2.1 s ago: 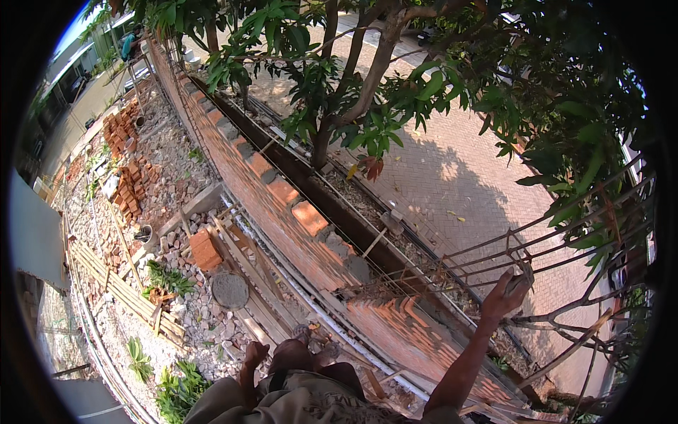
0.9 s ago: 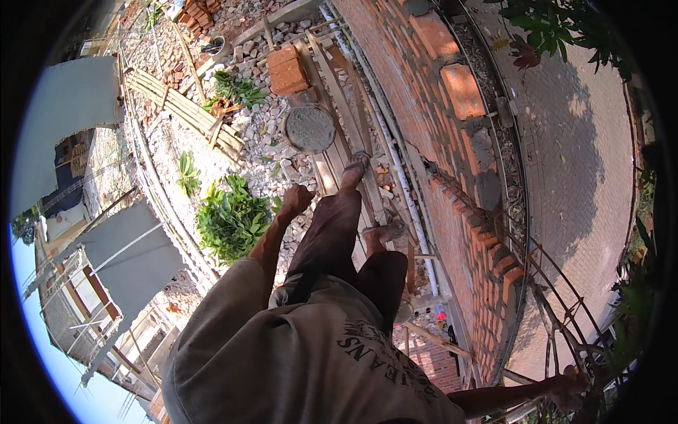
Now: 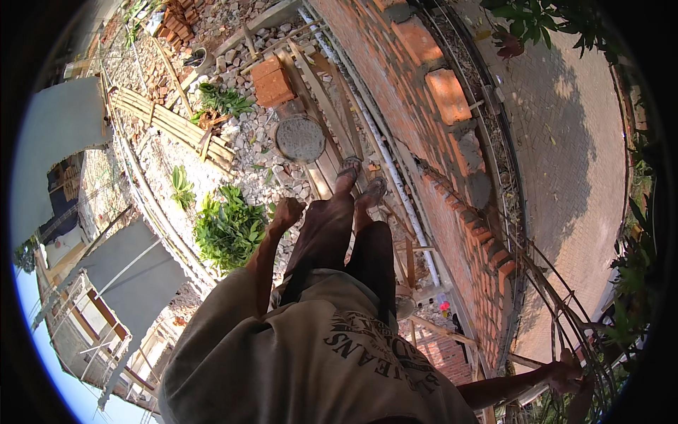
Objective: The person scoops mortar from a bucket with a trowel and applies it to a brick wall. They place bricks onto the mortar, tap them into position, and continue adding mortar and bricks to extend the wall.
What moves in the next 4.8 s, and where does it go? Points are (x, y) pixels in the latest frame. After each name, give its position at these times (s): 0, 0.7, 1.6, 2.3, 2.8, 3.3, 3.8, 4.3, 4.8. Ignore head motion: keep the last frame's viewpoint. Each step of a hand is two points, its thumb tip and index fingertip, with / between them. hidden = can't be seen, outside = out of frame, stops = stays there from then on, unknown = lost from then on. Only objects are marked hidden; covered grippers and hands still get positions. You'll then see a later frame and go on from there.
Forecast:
steel trowel with wooden handle: (578, 394) (507, 246) (340, 116) (322, 135) (322, 135) (322, 135) (322, 135) (312, 135) (321, 126)
square orange half brick: (275, 92) (275, 92) (275, 92) (275, 92) (275, 92) (307, 98) (299, 91) (277, 87) (274, 90)
left hand: (304, 205)/(297, 213) (296, 188)/(291, 197) (255, 108)/(259, 118) (259, 87)/(259, 93) (267, 90)/(261, 94) (277, 106)/(265, 87) (286, 87)/(295, 77) (261, 89)/(269, 85) (260, 103)/(261, 99)
right hand: (583, 370)/(575, 374) (488, 258)/(491, 258) (357, 133)/(353, 119) (320, 115)/(321, 103) (289, 99)/(278, 84) (312, 105)/(313, 91) (301, 102)/(304, 80) (323, 144)/(315, 131) (344, 133)/(340, 129)

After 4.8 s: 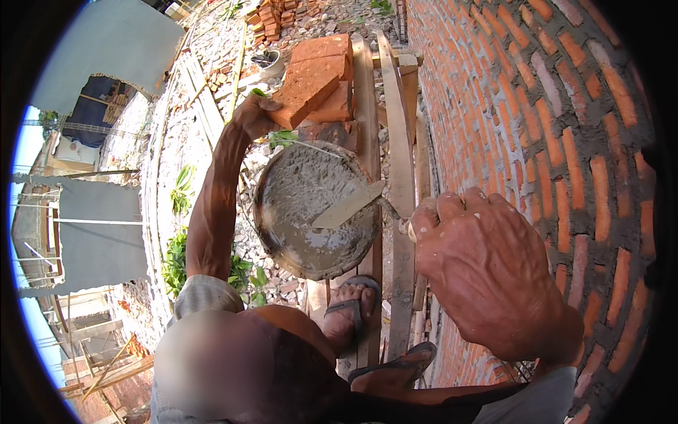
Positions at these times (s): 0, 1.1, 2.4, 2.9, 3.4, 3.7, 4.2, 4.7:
steel trowel with wooden handle: (376, 204) (372, 32) (403, 58) (507, 127) (492, 317) (480, 329) (483, 329) (485, 319)
square orange half brick: (316, 88) (324, 84) (342, 87) (479, 220) (467, 363) (455, 371) (455, 373) (458, 361)
small broken orange brick piece: hidden hidden (307, 74) (326, 73) (344, 79) (399, 139) (384, 160) (384, 160)
left hand: (279, 100)/(287, 99) (290, 100)/(291, 102) (290, 85)/(301, 66) (321, 86)/(319, 50) (341, 96)/(344, 69) (378, 151)/(396, 123) (326, 65)/(301, 66) (310, 123)/(302, 99)
right hand: (448, 257)/(441, 236) (352, 74)/(373, 67) (378, 80)/(381, 73) (494, 190)/(511, 162) (476, 350)/(492, 335) (464, 365)/(476, 354) (464, 363)/(475, 355) (466, 354)/(483, 340)

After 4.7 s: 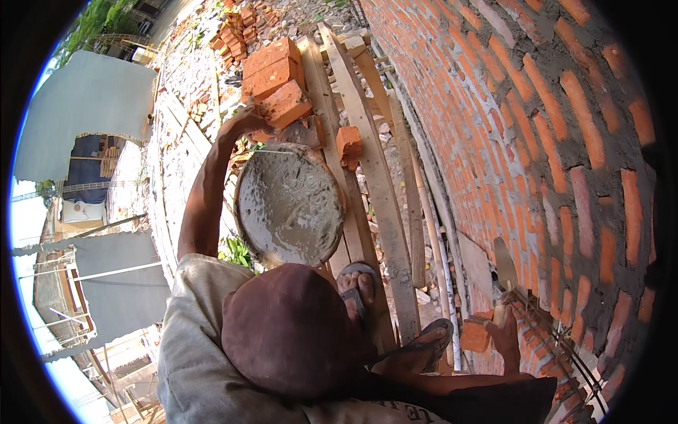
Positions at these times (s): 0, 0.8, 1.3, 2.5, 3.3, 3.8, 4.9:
steel trowel with wooden handle: (503, 283) (499, 275) (496, 276) (494, 280) (493, 279) (497, 274) outside
square orange half brick: (476, 334) (472, 326) (471, 327) (471, 327) (469, 326) (474, 323) outside
bunch of orange brick pieces: (282, 107) (279, 106) (281, 101) (266, 113) (275, 122) (282, 111) (172, 268)
left hand: (275, 129)/(264, 110) (258, 84)/(247, 53) (267, 106)/(273, 61) (265, 119)/(267, 75) (272, 133)/(264, 100) (274, 130)/(270, 87) (171, 292)/(140, 212)
right hand: (487, 325)/(503, 306) (485, 316)/(495, 305) (483, 316)/(492, 306) (481, 316)/(492, 306) (480, 316)/(491, 306) (484, 312)/(502, 297) outside

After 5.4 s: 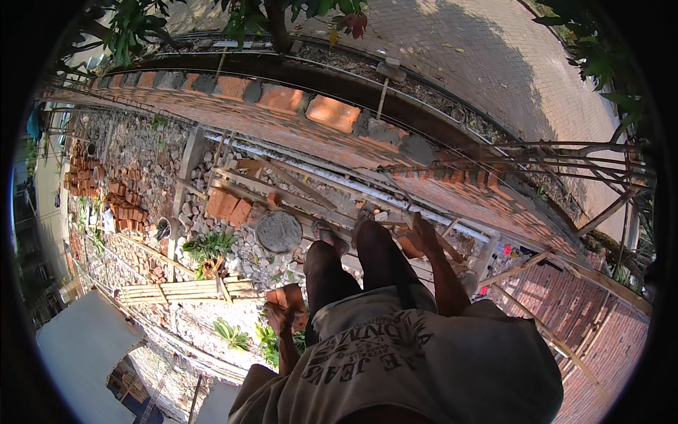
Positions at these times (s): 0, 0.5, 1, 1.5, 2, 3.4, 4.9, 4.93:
steel trowel with wooden handle: (407, 209) (425, 211) (447, 239) (439, 267) (425, 293) (383, 340) (395, 349) (397, 349)
square orange half brick: (410, 246) (421, 255) (430, 280) (408, 296) (388, 308) (351, 331) (369, 339) (372, 339)
bunch of orange brick pieces: (286, 304) (278, 292) (280, 270) (278, 245) (277, 213) (424, 210) (436, 218) (438, 218)
left hand: (297, 310)/(271, 306) (287, 297)/(262, 292) (290, 283)/(259, 266) (282, 260)/(258, 233) (280, 227)/(266, 191) (415, 220)/(431, 186) (430, 227)/(444, 195) (431, 228)/(445, 196)
right hand: (407, 233)/(415, 218) (421, 239)/(429, 230) (428, 264)/(443, 260) (413, 280)/(425, 284) (402, 299)/(406, 305) (362, 333)/(360, 339) (379, 342)/(376, 349) (381, 342)/(378, 349)

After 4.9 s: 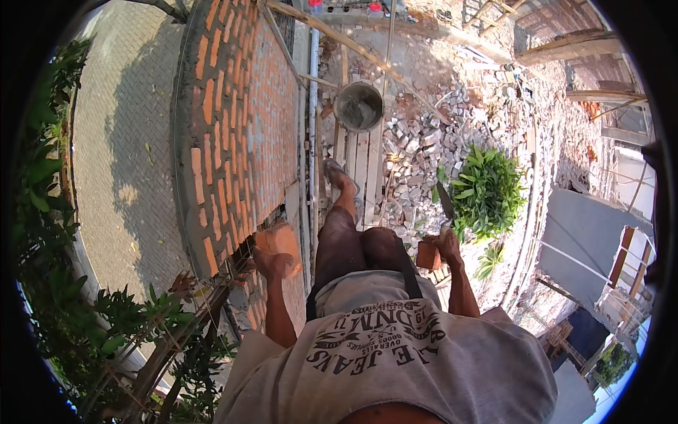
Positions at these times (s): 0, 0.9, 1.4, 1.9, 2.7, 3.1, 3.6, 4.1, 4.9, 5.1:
steel trowel with wooden handle: (446, 209) (439, 223) (450, 216) (445, 210) (443, 182) (446, 176) (450, 159) (439, 160) (441, 185) (439, 178)
square orange half brick: (428, 254) (422, 266) (428, 260) (423, 253) (425, 228) (427, 223) (435, 207) (431, 208) (427, 216) (425, 211)
bunch of orange brick pieces: (278, 246) (280, 263) (283, 258) (278, 248) (250, 203) (257, 206) (252, 202) (308, 157) (357, 141) (359, 135)
left hand: (288, 256)/(256, 248) (290, 270)/(253, 262) (295, 265)/(258, 258) (287, 256)/(254, 248) (265, 212)/(224, 209) (269, 215)/(229, 212) (264, 212)/(228, 207) (309, 177)/(299, 156) (366, 153)/(370, 142) (362, 158)/(365, 146)
right hand: (433, 241)/(443, 238) (426, 254)/(436, 252) (436, 248)/(444, 246) (431, 240)/(440, 238) (430, 214)/(441, 212) (432, 209)/(441, 207) (439, 192)/(450, 190) (436, 194)/(444, 191) (434, 210)/(444, 206) (432, 203)/(442, 201)

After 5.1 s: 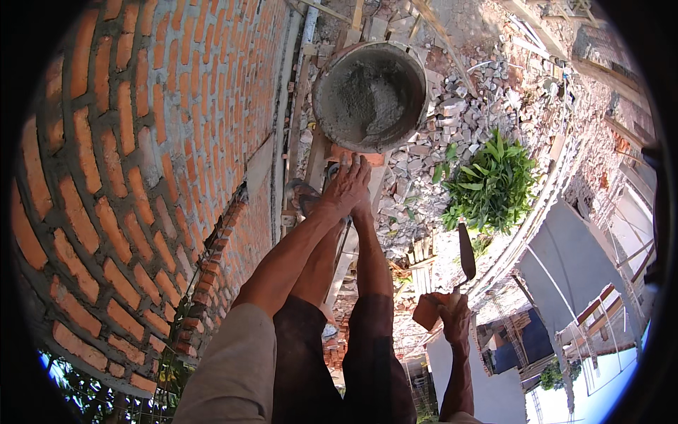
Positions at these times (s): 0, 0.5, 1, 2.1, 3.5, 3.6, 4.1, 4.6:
steel trowel with wooden handle: (465, 265) (502, 204) (439, 180) hidden hidden hidden hidden hidden
square orange half brick: (427, 312) (433, 297) (256, 286) hidden hidden hidden hidden hidden
left hand: (356, 186)/(365, 167) (431, 321)/(405, 241) (309, 320)/(221, 211) (134, 264)/(105, 236) (300, 336)/(292, 332) (301, 335)/(294, 331) (298, 332)/(292, 328) (295, 335)/(290, 331)
right hand: (440, 306)/(455, 302) (448, 284)/(472, 275) (416, 315)/(444, 271) unknown

